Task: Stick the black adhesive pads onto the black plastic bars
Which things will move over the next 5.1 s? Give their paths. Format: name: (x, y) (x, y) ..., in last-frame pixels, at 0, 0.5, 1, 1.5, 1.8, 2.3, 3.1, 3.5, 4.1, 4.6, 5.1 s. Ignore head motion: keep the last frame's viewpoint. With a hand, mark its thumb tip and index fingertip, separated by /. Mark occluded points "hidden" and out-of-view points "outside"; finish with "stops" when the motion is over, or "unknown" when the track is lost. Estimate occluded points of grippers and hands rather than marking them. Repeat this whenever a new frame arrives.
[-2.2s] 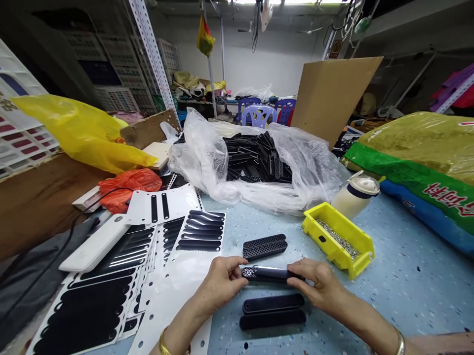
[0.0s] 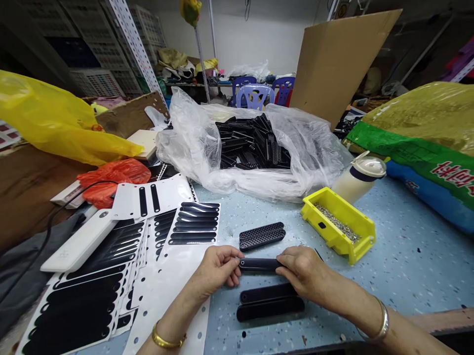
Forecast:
left hand: (246, 260)/(245, 259) (249, 254)/(245, 262) (250, 253)/(245, 262) (249, 255)/(245, 262) (247, 252)/(245, 261) (249, 271)/(249, 260) (253, 262)/(250, 260) (250, 273)/(251, 256) (251, 260)/(249, 261) (255, 257)/(255, 267) (254, 257)/(253, 267)
right hand: (279, 268)/(284, 276) (280, 268)/(285, 277) (281, 268)/(286, 277) (280, 268)/(285, 277) (280, 268)/(285, 276) (281, 269)/(284, 276) (280, 269)/(285, 275) (281, 268)/(285, 275) (280, 268)/(285, 274) (280, 268)/(285, 275) (279, 271)/(277, 269)

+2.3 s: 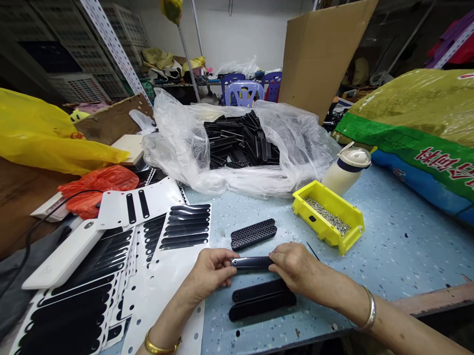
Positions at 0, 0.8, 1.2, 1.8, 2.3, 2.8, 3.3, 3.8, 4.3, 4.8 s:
left hand: (240, 271)/(241, 260) (244, 262)/(242, 260) (241, 273)/(243, 256) (241, 260)/(241, 260) (246, 256)/(247, 266) stops
right hand: (273, 266)/(276, 273) (272, 266)/(277, 272) (272, 266)/(277, 272) (271, 265)/(276, 271) (272, 265)/(277, 271) (271, 269)/(269, 266) (270, 268)/(270, 265) (270, 268)/(267, 263) stops

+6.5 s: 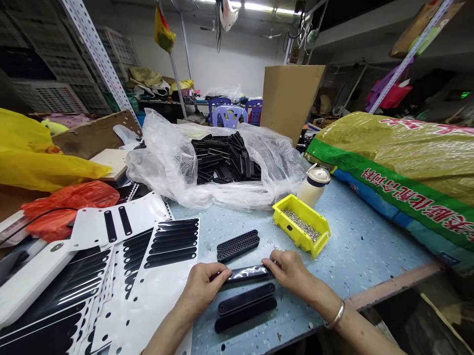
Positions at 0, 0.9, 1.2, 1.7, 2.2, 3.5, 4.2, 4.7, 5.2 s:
black adhesive pad: (246, 273) (252, 274) (248, 277) (241, 278) (245, 279) (238, 297) stops
black plastic lattice bar: (246, 278) (252, 279) (248, 283) (241, 284) (245, 284) (238, 301) stops
black adhesive pad: (170, 260) (170, 260) (170, 260) (170, 260) (170, 260) (170, 260) (170, 260) (170, 260) (154, 345)
white backing sheet with black pads: (162, 286) (162, 286) (162, 286) (162, 286) (162, 286) (162, 286) (160, 301) (159, 337) outside
left hand: (230, 270)/(232, 281) (241, 268)/(234, 278) (232, 270)/(225, 274) (218, 275)/(221, 279) (226, 277)/(223, 280) (172, 268)/(174, 264) (126, 280)/(135, 268) outside outside
right hand: (265, 257)/(277, 271) (266, 265)/(265, 276) (267, 265)/(267, 279) (266, 267)/(269, 282) (267, 268)/(271, 285) (269, 249)/(268, 260) (174, 301)/(185, 284) outside/(187, 326) outside

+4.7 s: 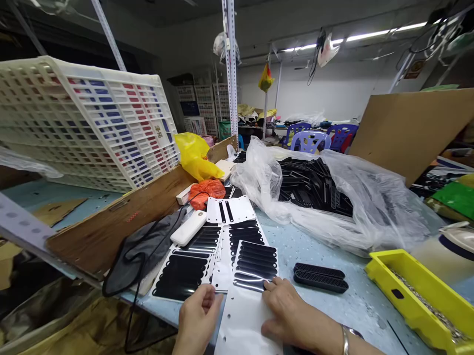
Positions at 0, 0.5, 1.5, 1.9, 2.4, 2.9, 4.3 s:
black adhesive pad: (250, 286) (243, 309) (278, 269) (320, 265) (327, 282) (332, 290) (326, 285)
white backing sheet with black pads: (247, 304) (242, 329) (260, 290) (242, 278) (250, 271) stops
left hand: (226, 294)/(221, 292) (234, 313)/(234, 307) (249, 263)/(249, 265) (228, 248)/(228, 250) (300, 269)/(294, 286) (305, 269)/(296, 279) (305, 270)/(302, 278)
right hand: (262, 331)/(266, 312) outside/(257, 337) (283, 258)/(283, 264) (351, 273)/(343, 270) (364, 309)/(353, 303) (368, 320)/(359, 312) (343, 301)/(335, 290)

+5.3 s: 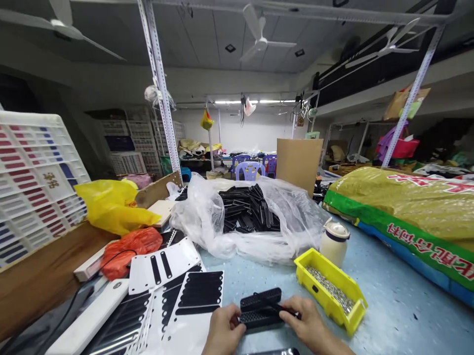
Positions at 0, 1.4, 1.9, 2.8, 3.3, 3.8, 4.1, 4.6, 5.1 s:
black adhesive pad: (273, 304) (263, 322) stops
left hand: (240, 325)/(244, 322) (249, 328)/(249, 319) (249, 330)/(248, 321) (249, 330)/(249, 320) (251, 329)/(249, 320) (251, 329)/(249, 320) (252, 329)/(250, 321) (251, 326)/(249, 320) (251, 316)/(250, 320)
right hand: (282, 309)/(279, 313) (277, 327)/(274, 330) (277, 329)/(274, 329) (278, 326)/(275, 326) (277, 328)/(275, 329) stops

